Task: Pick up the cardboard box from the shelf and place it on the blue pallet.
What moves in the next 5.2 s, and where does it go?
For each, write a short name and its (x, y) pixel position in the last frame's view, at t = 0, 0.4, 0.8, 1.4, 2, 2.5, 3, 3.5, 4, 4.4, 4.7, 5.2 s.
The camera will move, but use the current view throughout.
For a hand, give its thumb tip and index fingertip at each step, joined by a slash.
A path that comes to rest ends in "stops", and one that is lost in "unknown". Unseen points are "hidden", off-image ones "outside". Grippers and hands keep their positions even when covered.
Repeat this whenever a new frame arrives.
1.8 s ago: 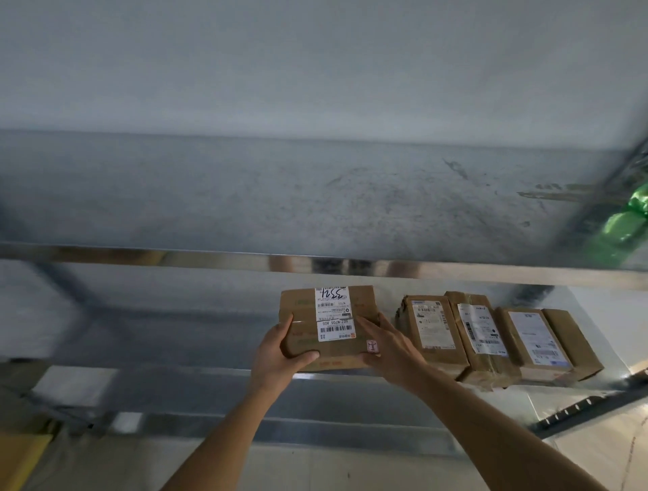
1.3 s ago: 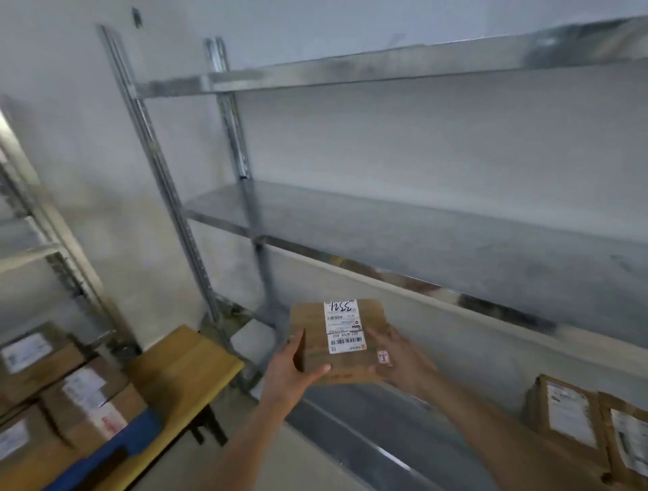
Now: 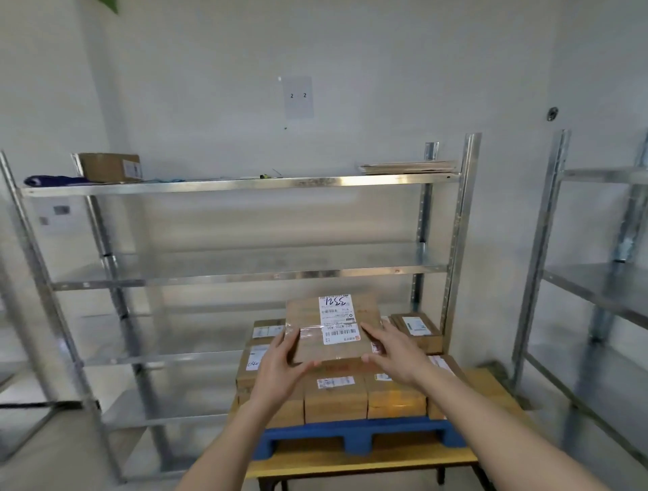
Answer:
wide cardboard box with handwritten label: (334, 329) (313, 352) (319, 374) (322, 378) (318, 370) (315, 367) (314, 366) (313, 364) (314, 360) (311, 369) (311, 369) hidden
left hand: (318, 361)/(295, 325) (299, 381)/(282, 351) (309, 392)/(292, 370) (313, 397)/(297, 377) (302, 386)/(295, 366) (299, 382)/(292, 365) (298, 380)/(291, 366) (298, 379)/(290, 365) (302, 376)/(295, 359) (327, 359)/(320, 340) (392, 367)/(382, 340) outside
right hand: (361, 357)/(360, 318) (338, 376)/(335, 344) (342, 389)/(338, 364) (341, 392)/(338, 368) (334, 384)/(334, 362) (331, 380)/(331, 359) (330, 376)/(330, 356) (330, 374)/(329, 354) (335, 374)/(334, 351) (374, 362)/(378, 339) (445, 386)/(451, 350) outside

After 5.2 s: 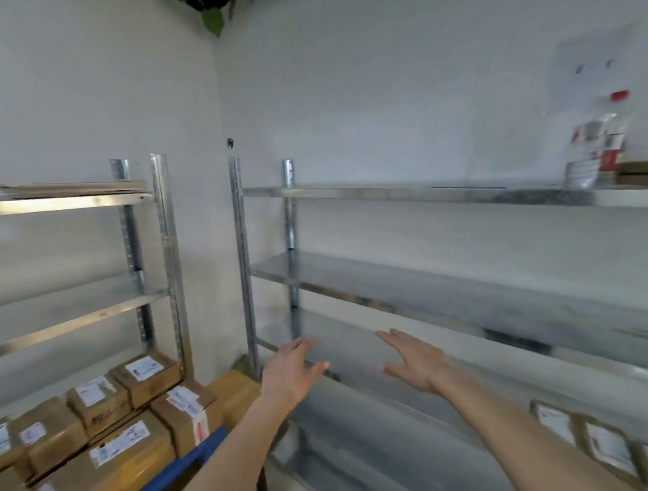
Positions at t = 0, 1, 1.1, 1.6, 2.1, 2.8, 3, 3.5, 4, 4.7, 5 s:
small cardboard box with white label: (555, 425) (555, 425) (555, 425) (555, 425) (556, 422) (535, 411) (521, 399) (458, 378) (331, 376) outside outside
left hand: (335, 358)/(321, 332) (552, 398)/(534, 376) (551, 402)/(535, 381) (555, 427)/(543, 408) (551, 436)/(541, 417) (530, 430)/(519, 408) (519, 420)/(504, 398) (467, 400)/(445, 376) (345, 410)/(312, 377) outside outside
right hand: (388, 362)/(387, 326) (605, 424)/(599, 397) (599, 425)/(593, 400) (590, 442)/(584, 419) (579, 445)/(572, 420) (550, 443)/(541, 410) (534, 434)/(525, 399) (474, 410)/(461, 377) (351, 407)/(330, 367) outside/(70, 468) outside/(70, 471)

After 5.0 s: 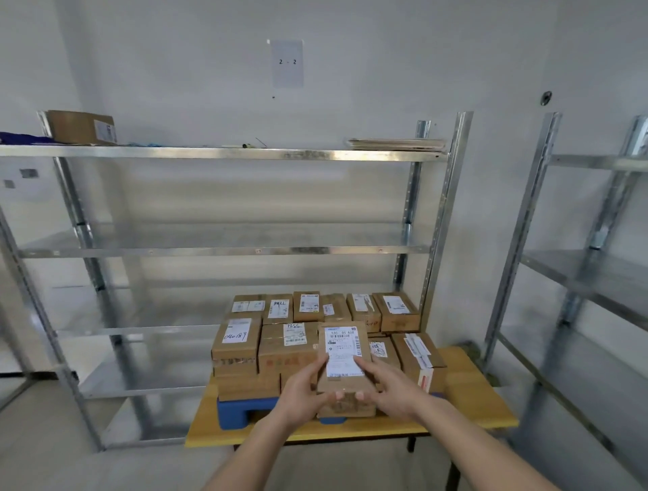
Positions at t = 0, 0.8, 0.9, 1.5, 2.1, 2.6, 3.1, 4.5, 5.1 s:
small cardboard box with white label: (344, 364) (349, 345) (347, 345) (345, 341) (340, 337) stops
left hand: (341, 395)/(329, 353) (352, 361)/(340, 340) (351, 361)/(339, 340) (347, 354)/(336, 335) (341, 351)/(330, 336) (340, 349)/(329, 335) (341, 346)/(330, 334) (334, 337)/(328, 327) (395, 325)/(390, 307)
right hand: (359, 389)/(355, 350) (360, 363)/(356, 340) (358, 362)/(355, 340) (354, 360)/(351, 338) (348, 356)/(345, 334) (349, 355)/(345, 334) (349, 353)/(345, 332) (356, 343)/(354, 323) (424, 343)/(430, 318)

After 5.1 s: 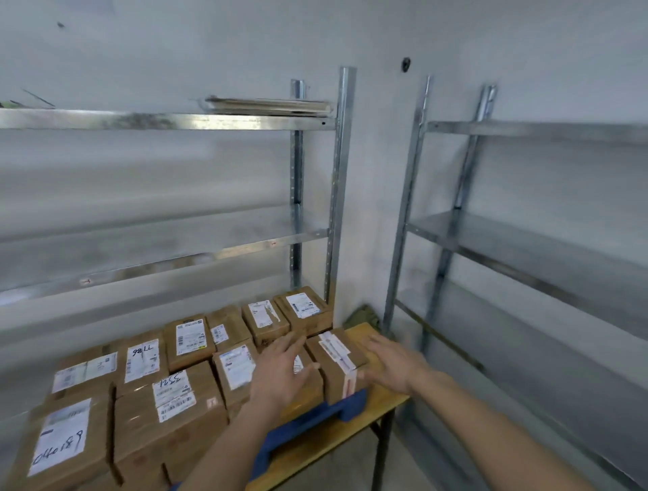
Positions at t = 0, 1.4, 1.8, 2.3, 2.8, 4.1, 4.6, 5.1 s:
narrow taped cardboard box: hidden outside outside outside outside outside outside (539, 371)
left hand: (317, 359)/(304, 331) outside outside outside outside outside outside (564, 421)/(536, 374)

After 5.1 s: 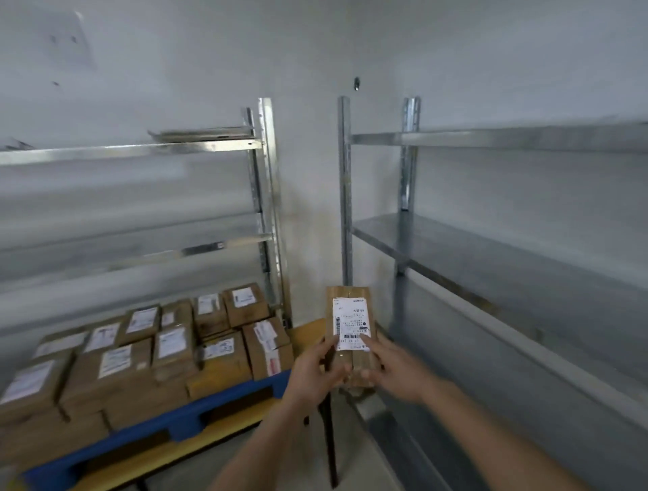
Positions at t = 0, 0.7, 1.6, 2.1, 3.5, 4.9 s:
narrow taped cardboard box: (350, 332) (212, 326) (215, 340) (211, 336) (211, 333) (195, 328)
left hand: (340, 365)/(332, 331) (213, 347)/(203, 327) (214, 355)/(206, 341) (211, 351)/(205, 342) (210, 348)/(202, 341) (273, 333)/(273, 319)
right hand: (353, 369)/(349, 324) (226, 351)/(224, 321) (227, 363)/(221, 342) (224, 358)/(219, 339) (223, 354)/(219, 336) (307, 341)/(314, 316)

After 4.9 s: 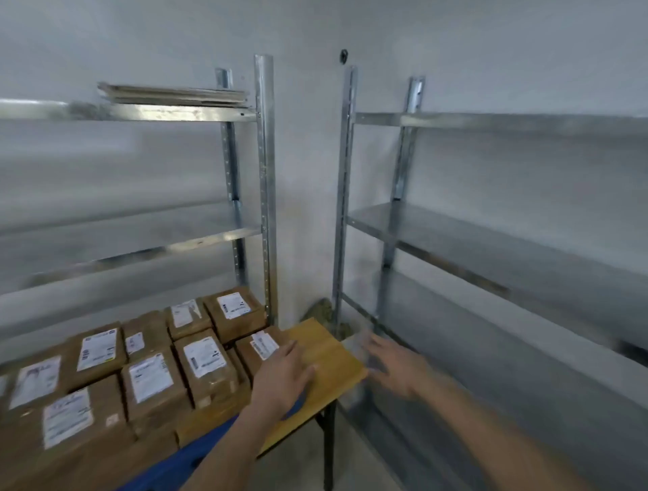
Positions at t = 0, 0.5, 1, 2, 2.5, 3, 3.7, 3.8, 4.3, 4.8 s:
small cardboard box with white and blue label: hidden outside outside outside outside outside outside outside outside (503, 357)
left hand: (316, 362)/(306, 341) (639, 446)/(579, 388) outside outside outside outside outside outside outside (548, 414)/(512, 355)
right hand: (362, 368)/(359, 334) outside outside outside outside outside outside outside outside (560, 402)/(534, 348)

